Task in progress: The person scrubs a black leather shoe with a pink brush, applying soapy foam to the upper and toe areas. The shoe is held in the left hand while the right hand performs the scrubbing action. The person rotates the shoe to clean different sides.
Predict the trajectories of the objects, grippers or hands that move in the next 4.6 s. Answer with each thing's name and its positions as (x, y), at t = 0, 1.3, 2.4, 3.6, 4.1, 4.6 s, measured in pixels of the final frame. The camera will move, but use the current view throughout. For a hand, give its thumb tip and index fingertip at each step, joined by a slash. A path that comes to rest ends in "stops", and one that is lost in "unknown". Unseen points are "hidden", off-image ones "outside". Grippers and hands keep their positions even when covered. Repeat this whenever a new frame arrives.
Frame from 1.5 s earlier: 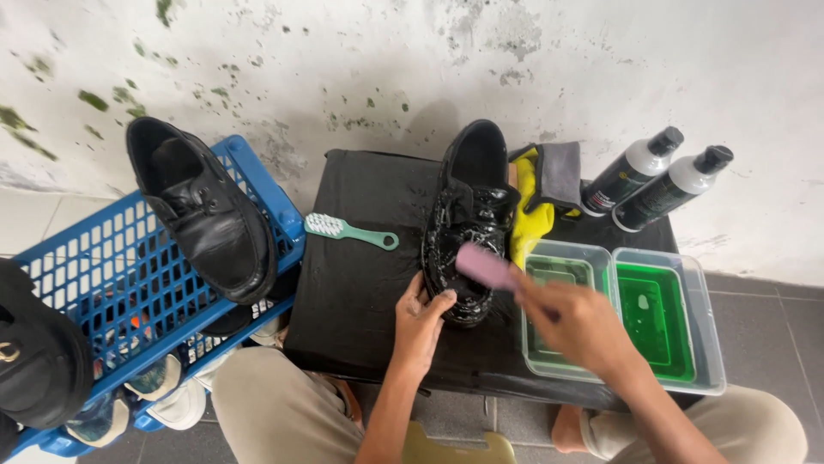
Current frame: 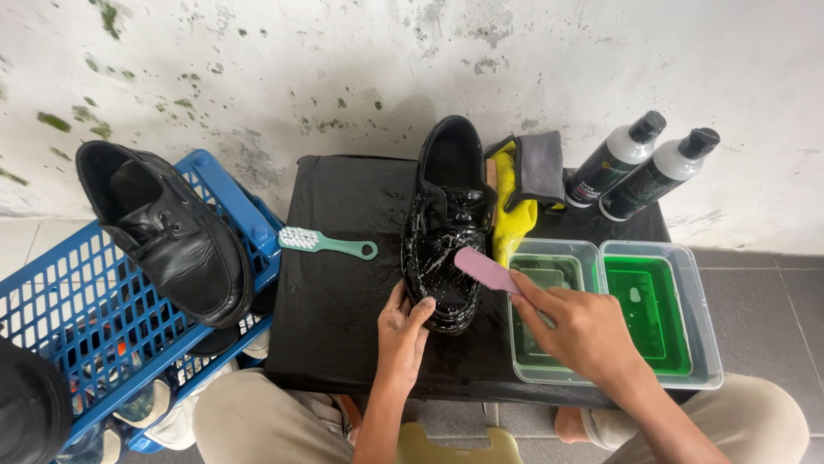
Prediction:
pink scrubbing brush: (491, 272) (474, 322) (425, 181) (409, 187) (428, 132) (456, 106)
soapy black leather shoe: (449, 223) (448, 219) (438, 232) stops
right hand: (518, 299)/(515, 275) (518, 342)/(488, 313) (444, 202)/(437, 183) (429, 176)/(421, 181) (449, 133)/(447, 132) (481, 105)/(482, 113)

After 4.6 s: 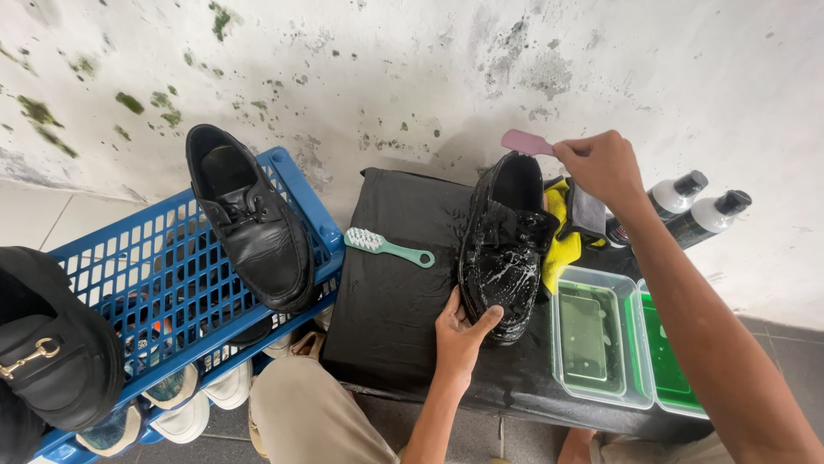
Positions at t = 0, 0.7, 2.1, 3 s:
pink scrubbing brush: (533, 144) (560, 200) (553, 280) (549, 281)
right hand: (558, 146)/(554, 153) (582, 210)/(559, 239) (579, 309)/(573, 288) (571, 307)/(576, 292)

